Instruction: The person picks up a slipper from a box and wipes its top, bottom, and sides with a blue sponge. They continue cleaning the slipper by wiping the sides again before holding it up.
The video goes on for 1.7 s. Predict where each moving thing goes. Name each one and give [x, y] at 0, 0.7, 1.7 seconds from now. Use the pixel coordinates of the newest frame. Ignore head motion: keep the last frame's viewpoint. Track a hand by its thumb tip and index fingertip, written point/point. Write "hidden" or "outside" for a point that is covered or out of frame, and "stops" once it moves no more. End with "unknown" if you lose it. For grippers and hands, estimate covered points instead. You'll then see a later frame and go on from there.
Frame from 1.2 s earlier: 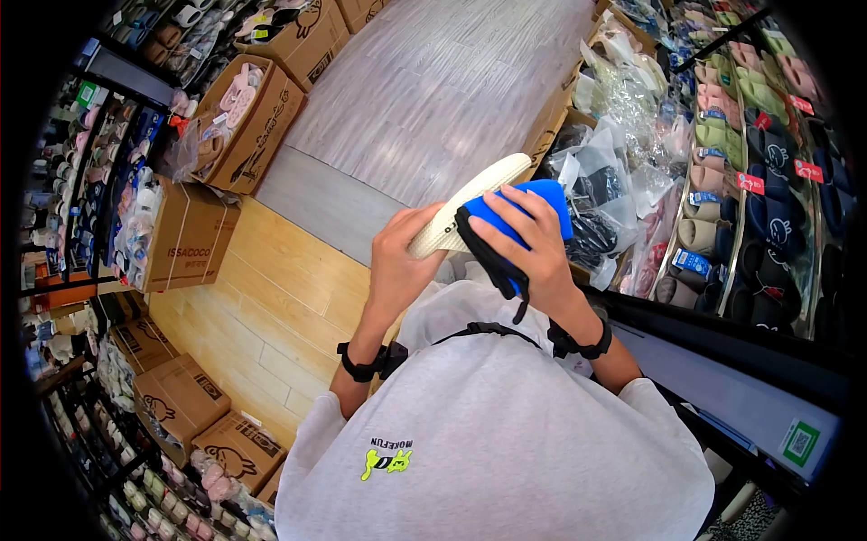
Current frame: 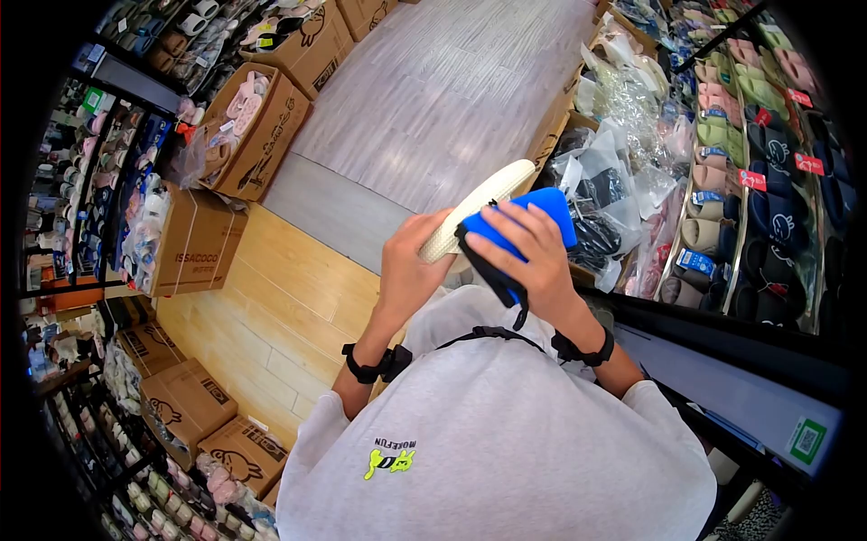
right hand: [495, 257]/[471, 234] [481, 267]/[454, 249] [493, 251]/[472, 225]

